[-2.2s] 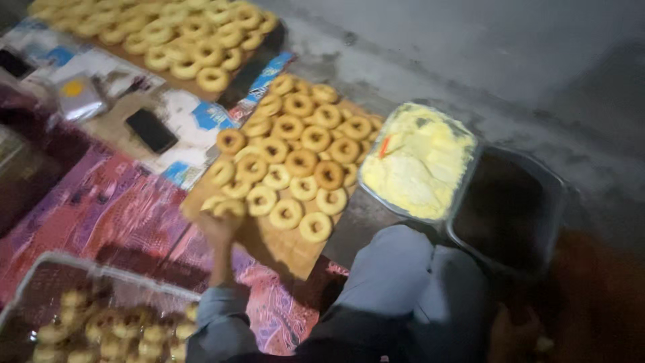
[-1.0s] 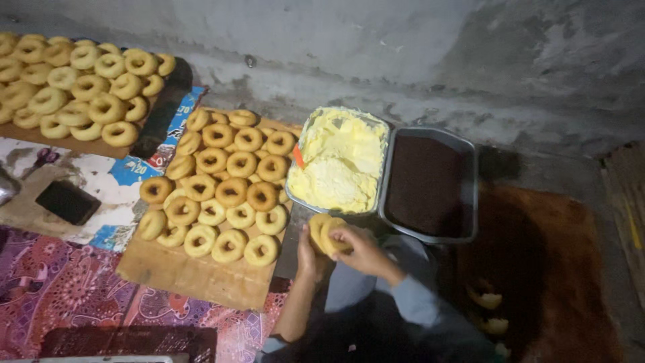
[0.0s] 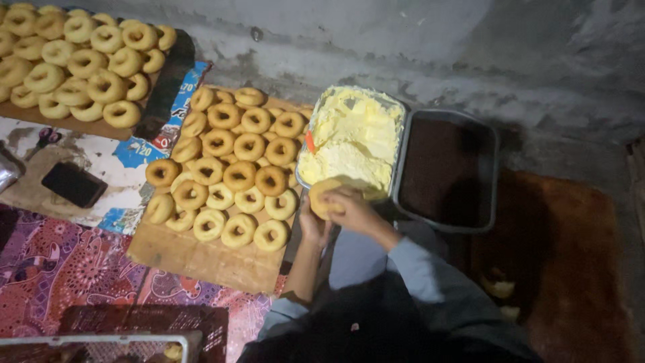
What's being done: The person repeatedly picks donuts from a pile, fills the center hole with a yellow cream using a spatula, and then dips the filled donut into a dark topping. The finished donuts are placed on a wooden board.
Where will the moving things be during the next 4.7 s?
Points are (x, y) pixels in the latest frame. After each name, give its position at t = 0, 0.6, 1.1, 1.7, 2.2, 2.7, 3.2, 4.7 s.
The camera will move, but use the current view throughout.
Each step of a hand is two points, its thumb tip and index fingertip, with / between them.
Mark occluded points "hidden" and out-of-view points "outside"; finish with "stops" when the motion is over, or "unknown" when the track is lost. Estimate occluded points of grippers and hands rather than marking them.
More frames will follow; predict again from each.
golden ring donut: (326, 198) (353, 186) (335, 203) (367, 213) (458, 180) (469, 212) (493, 249) (494, 266)
pale ring donut: (322, 202) (323, 205) (337, 202) (356, 199) (375, 215) (379, 225) (382, 225) (514, 234)
left hand: (305, 197)/(322, 189) (300, 198)/(319, 189) (315, 197)/(334, 189) (337, 202)/(355, 195) (350, 212)/(366, 205) (354, 219)/(369, 215) (356, 215)/(373, 213) (294, 219)/(303, 217)
right hand: (335, 209)/(329, 195) (347, 208)/(341, 192) (345, 214)/(337, 197) (371, 230)/(365, 211) (458, 179)/(456, 171) (489, 215)/(486, 208) (507, 253)/(509, 251) (526, 237)/(531, 235)

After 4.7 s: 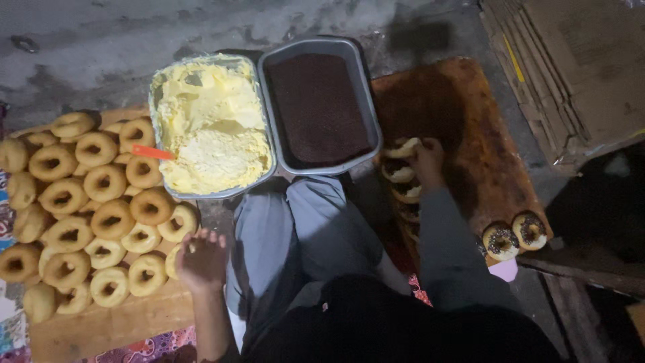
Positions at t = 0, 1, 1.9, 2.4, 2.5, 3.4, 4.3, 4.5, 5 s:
pale ring donut: (401, 148) (397, 163) stops
golden ring donut: (147, 274) (147, 274) (230, 210) (213, 213) (230, 160) (220, 211) (330, 129) (333, 142) (414, 138)
pale ring donut: (177, 262) (177, 262) (200, 244) (213, 228) (215, 225) (220, 228) (255, 201) (267, 208) (257, 204)
left hand: (178, 245)/(186, 239) (160, 285)/(166, 281) (182, 242)/(185, 234) (180, 225)/(201, 208) (187, 226)/(201, 207) (203, 220)/(214, 203) (233, 203)/(248, 188) (244, 205)/(259, 191) (234, 203)/(250, 190)
right hand: (416, 143)/(421, 137) (397, 160)/(415, 141) (228, 238)/(219, 219) (222, 214)/(205, 208) (227, 182)/(215, 174) (229, 216)/(211, 199) (332, 129)/(328, 119) (335, 146)/(330, 140) (427, 140)/(430, 131)

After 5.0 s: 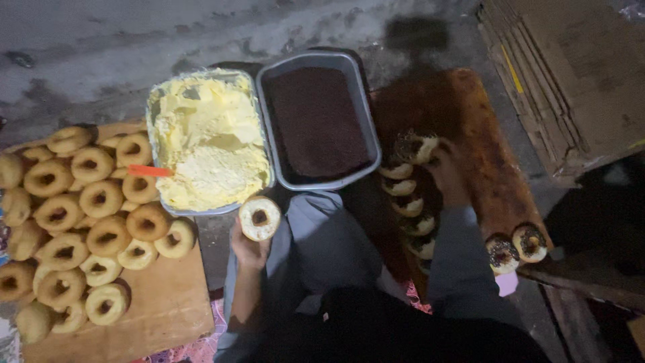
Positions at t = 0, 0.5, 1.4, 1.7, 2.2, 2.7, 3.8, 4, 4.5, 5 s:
golden ring donut: (416, 148) (398, 151) stops
pale ring donut: (259, 218) (265, 217) (351, 150) (405, 134) (390, 138) stops
browned ring donut: (148, 222) (148, 222) (148, 222) (148, 222) (148, 222) (148, 222) (148, 222) (148, 222) (145, 207) (263, 227)
pale ring donut: (174, 240) (174, 240) (174, 240) (174, 240) (174, 240) (174, 240) (180, 233) (169, 231) (157, 217) (212, 267)
left hand: (236, 218)/(252, 203) (241, 219)/(259, 204) (259, 216)/(267, 210) (253, 217)/(261, 209) (253, 217)/(260, 207) (254, 216)/(260, 206) (175, 236)/(170, 242) (164, 234)/(145, 243) (149, 219)/(125, 210) (226, 261)/(224, 250)
right hand: (430, 151)/(433, 142) (409, 149)/(416, 140) (355, 148)/(350, 140) (427, 132)/(420, 129) (396, 141)/(413, 124) (377, 158)/(411, 129) (377, 181)/(394, 169) (378, 185)/(391, 173) (342, 194)/(346, 183) (266, 221)/(262, 203)

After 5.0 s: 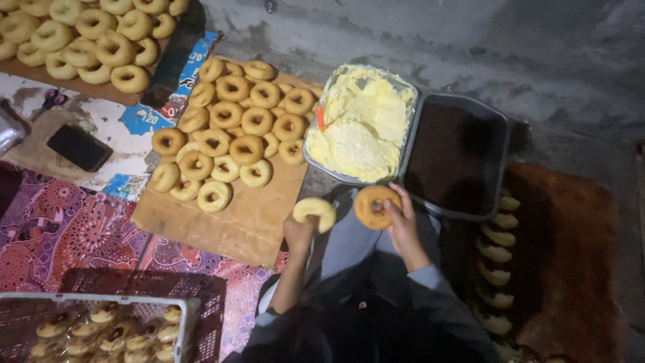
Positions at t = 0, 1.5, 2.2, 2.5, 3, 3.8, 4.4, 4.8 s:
browned ring donut: (377, 207) (370, 148) (377, 152) (386, 167) (448, 186) (526, 178) stops
pale ring donut: (313, 215) (331, 189) (335, 188) (349, 192) (380, 215) (378, 212) (421, 242) (450, 185)
left hand: (329, 216)/(330, 207) (308, 184)/(327, 177) (314, 187)/(329, 178) (329, 183)/(347, 178) (360, 204)/(375, 200) (357, 201)/(376, 197) (409, 216)/(419, 222) (375, 204)/(384, 201)
right hand: (383, 203)/(385, 188) (354, 159)/(352, 150) (361, 164)/(362, 149) (370, 189)/(374, 168) (445, 188)/(445, 180) (539, 183)/(541, 179) (441, 224)/(426, 224) (446, 190)/(446, 179)

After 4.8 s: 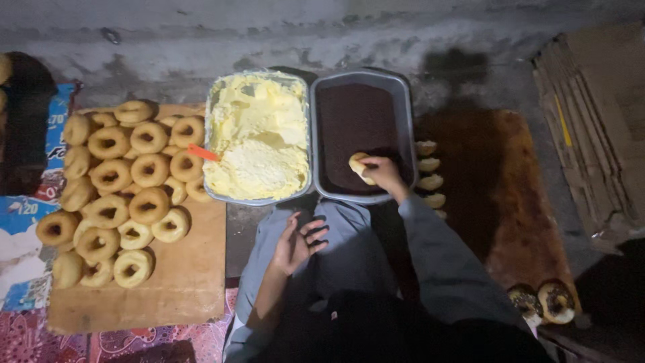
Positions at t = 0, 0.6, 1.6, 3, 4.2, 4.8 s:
pale ring donut: (363, 167) (447, 137) (419, 124) stops
left hand: (290, 218)/(301, 210) (289, 217)/(298, 206) (289, 217)/(300, 205) (283, 237)/(292, 225) (284, 231)/(294, 217) (283, 230)/(294, 216)
right hand: (362, 173)/(359, 161) (467, 147)/(470, 136) (435, 162)/(435, 157) (408, 215)/(441, 189) (409, 178)/(442, 152) (407, 157)/(440, 135)

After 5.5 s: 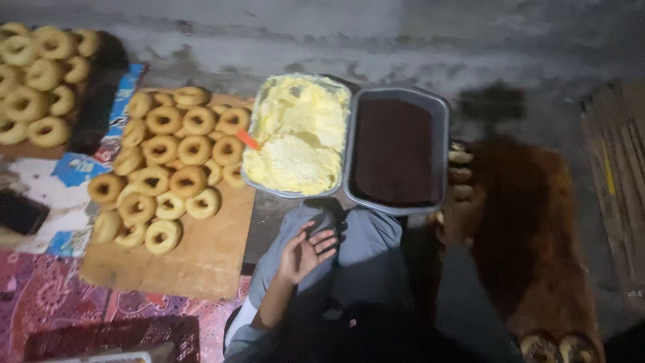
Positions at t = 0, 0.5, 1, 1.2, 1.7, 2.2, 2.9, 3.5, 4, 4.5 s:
browned ring donut: (106, 189) (106, 189) (106, 189) (106, 189) (106, 189) (100, 228) (129, 305) (289, 228) (321, 235) (324, 233)
golden ring donut: (107, 226) (107, 226) (107, 226) (107, 226) (107, 226) (141, 253) (175, 289) (347, 232) (338, 238) (348, 227)
cardboard sheet with donuts: (176, 197) (180, 197) (173, 223) (174, 235) (182, 229) stops
left hand: (302, 235)/(312, 224) (160, 277)/(176, 275) (149, 300)/(158, 299) (153, 319)/(162, 320) (114, 263)/(101, 273) (136, 237)/(123, 226) (153, 290)/(149, 293) (273, 230)/(289, 221) (304, 232)/(329, 215) (327, 238)/(322, 217)
right hand: (453, 193)/(480, 186) (385, 240)/(394, 232) (376, 239)/(384, 230) (374, 237)/(384, 228) (377, 240)/(390, 230) (382, 238)/(390, 233) (357, 232)/(361, 223) (372, 238)/(362, 214) (359, 235)/(360, 221) (357, 219)/(354, 206)

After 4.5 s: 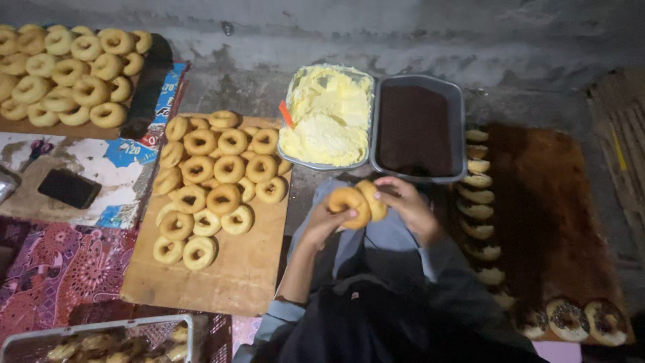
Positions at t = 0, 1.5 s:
browned ring donut: (349, 208) (291, 152)
golden ring donut: (372, 201) (297, 187)
left hand: (352, 211)/(346, 195) (284, 183)/(303, 175)
right hand: (381, 192)/(377, 182) (317, 192)/(305, 177)

